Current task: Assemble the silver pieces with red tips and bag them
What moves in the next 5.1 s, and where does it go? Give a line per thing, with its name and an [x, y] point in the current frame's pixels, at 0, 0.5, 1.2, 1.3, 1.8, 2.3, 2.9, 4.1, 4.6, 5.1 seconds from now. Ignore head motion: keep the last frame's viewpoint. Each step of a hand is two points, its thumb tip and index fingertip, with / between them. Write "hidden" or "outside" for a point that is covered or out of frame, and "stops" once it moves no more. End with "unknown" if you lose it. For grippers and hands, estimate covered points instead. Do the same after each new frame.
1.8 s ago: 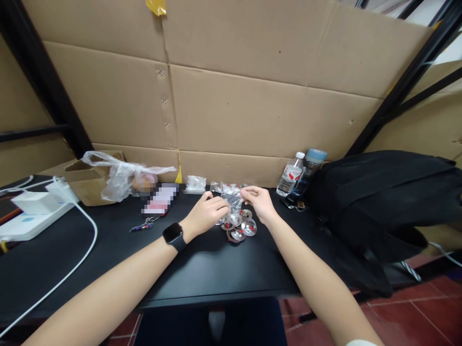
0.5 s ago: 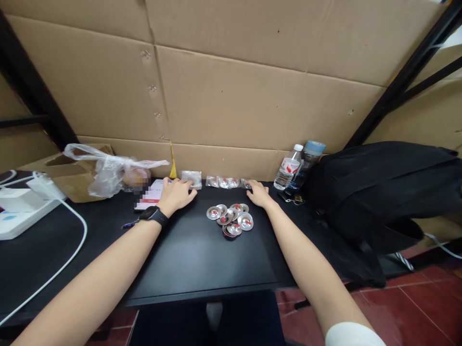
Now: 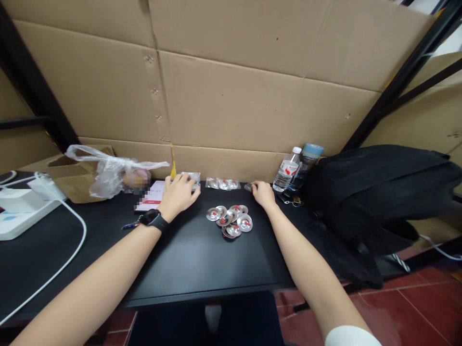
small clear plastic bag: [248, 187] [230, 198] [233, 193] [233, 191] [226, 192] [188, 177] [185, 176] [185, 177] hidden hidden
small clear plastic bag: [234, 185] [234, 185] hidden hidden hidden [231, 185] [226, 184] [233, 193] [227, 192] [198, 174]
left hand: [198, 186]/[196, 185] [223, 204]/[225, 192] [218, 206]/[223, 193] [220, 208]/[226, 192] [220, 202]/[226, 205] [180, 193]/[193, 190] [182, 195]/[195, 186] [223, 213]/[226, 197] [221, 206]/[226, 206] [196, 186]/[203, 187]
right hand: [254, 186]/[251, 186] [234, 194]/[232, 195] [243, 184]/[244, 179] [244, 183]/[246, 177] [237, 185]/[237, 181] [234, 191]/[230, 187] [224, 187]/[223, 186] [239, 185]/[238, 179] [232, 187]/[233, 183] [237, 184]/[235, 183]

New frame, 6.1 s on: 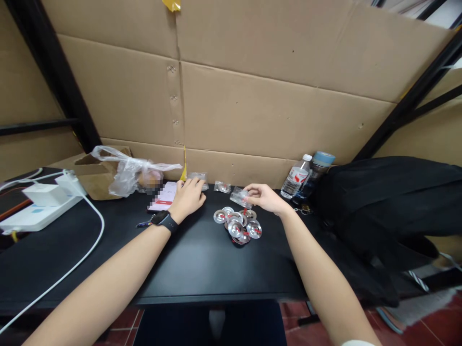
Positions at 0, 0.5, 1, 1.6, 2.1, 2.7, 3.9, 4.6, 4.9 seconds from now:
small clear plastic bag: [240, 197] [240, 211] [238, 216] [238, 212] [235, 205] [235, 186] [198, 178] stops
small clear plastic bag: [222, 187] [222, 187] [222, 187] [222, 187] [222, 187] [222, 187] hidden [222, 188] [237, 189]
left hand: [203, 193]/[207, 185] [230, 214]/[232, 213] [229, 231]/[230, 229] [234, 207]/[234, 207] [231, 199]/[231, 196] [195, 192]/[198, 188] [194, 191]/[198, 189] [199, 195]/[205, 193] [214, 197]/[218, 194]
right hand: [244, 200]/[243, 195] [242, 207]/[243, 209] [245, 217]/[240, 205] [245, 204]/[245, 194] [237, 206]/[237, 201] [238, 186]/[245, 175] [206, 186]/[200, 183] [225, 190]/[223, 188] [235, 187]/[236, 185]

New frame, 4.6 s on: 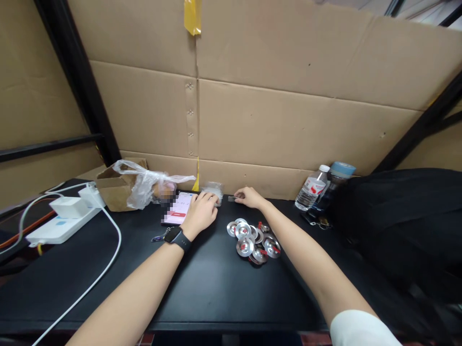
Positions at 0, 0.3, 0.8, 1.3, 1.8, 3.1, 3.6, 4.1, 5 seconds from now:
small clear plastic bag: [234, 199] [252, 201] [252, 218] [257, 215] [257, 208] [214, 191] [215, 192] [215, 192] hidden
silver metal disc: hidden hidden hidden hidden hidden [248, 234] [247, 227] [244, 215] [270, 216]
left hand: [213, 207]/[219, 205] [229, 210]/[232, 206] [244, 230]/[246, 219] [246, 226]/[247, 226] [249, 228]/[245, 211] [215, 205]/[217, 199] [224, 209]/[227, 209] [242, 219]/[243, 219] [228, 240]/[228, 240]
right hand: [237, 200]/[235, 199] [249, 199]/[250, 196] [255, 219]/[256, 216] [261, 208]/[258, 211] [256, 212]/[260, 202] [246, 242]/[243, 233] [246, 233]/[246, 221] [246, 229]/[248, 211] [266, 217]/[265, 211]

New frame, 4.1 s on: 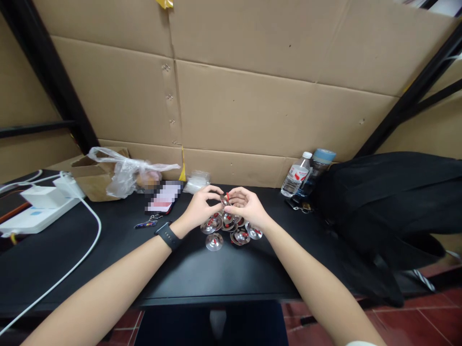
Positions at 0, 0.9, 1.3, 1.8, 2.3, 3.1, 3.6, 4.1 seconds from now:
silver metal disc: [226, 200] [255, 202] hidden hidden hidden hidden hidden hidden
silver metal disc: hidden [209, 224] [221, 209] [227, 197] [226, 205] [253, 203] [253, 204] hidden
small red tip: hidden hidden [219, 204] [229, 197] [221, 203] [204, 209] hidden hidden
left hand: [224, 204]/[225, 204] [212, 225]/[211, 224] [221, 204]/[221, 205] [218, 197]/[218, 196] [221, 202]/[221, 202] [202, 211]/[202, 208] [208, 220]/[210, 216] [216, 225]/[215, 226]
right hand: [226, 212]/[229, 196] [250, 203]/[250, 198] [222, 224]/[220, 197] [226, 209]/[229, 190] [225, 214]/[224, 197] [253, 208]/[251, 203] [253, 200]/[250, 195] [246, 202]/[242, 197]

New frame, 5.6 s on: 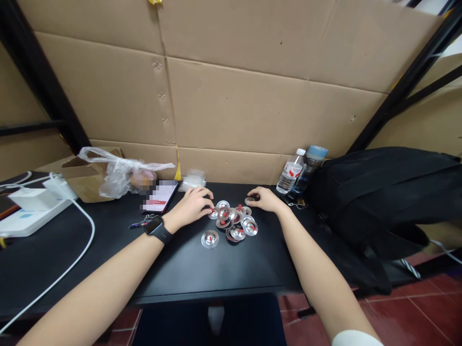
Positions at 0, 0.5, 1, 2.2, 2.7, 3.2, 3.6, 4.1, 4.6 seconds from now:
silver metal disc: [214, 212] [219, 207] [222, 203] [251, 200] [250, 199] hidden hidden hidden hidden
silver metal disc: hidden hidden hidden [222, 217] [222, 216] [224, 206] [247, 191] [250, 199] hidden
small red tip: hidden hidden hidden hidden hidden [221, 204] [203, 195] [199, 200] hidden
left hand: [212, 211]/[213, 211] [216, 202]/[218, 203] [211, 193]/[216, 189] [194, 201]/[193, 202] [221, 216]/[223, 215] [220, 201]/[221, 201] [202, 196]/[201, 197] [189, 201]/[202, 198] [197, 201]/[204, 202]
right hand: [249, 204]/[247, 197] [218, 218]/[218, 206] [221, 215]/[220, 198] [249, 204]/[249, 196] [248, 204]/[247, 194] [220, 213]/[218, 195] [244, 199]/[242, 188] [249, 202]/[246, 197] [229, 204]/[227, 211]

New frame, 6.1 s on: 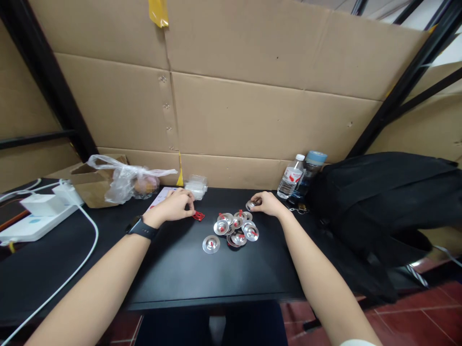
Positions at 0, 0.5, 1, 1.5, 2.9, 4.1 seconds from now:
silver metal disc: [224, 219] [224, 219] [224, 209] [223, 204] hidden hidden
silver metal disc: hidden hidden hidden hidden [227, 210] [250, 206]
left hand: [193, 210]/[191, 212] [222, 215]/[221, 215] [219, 203]/[221, 202] [221, 205]/[221, 206] [220, 206]/[220, 207] [182, 205]/[194, 207]
right hand: [251, 210]/[251, 203] [247, 200]/[244, 198] [222, 216]/[221, 205] [222, 214]/[226, 198] [222, 214]/[222, 204] [249, 205]/[248, 201]

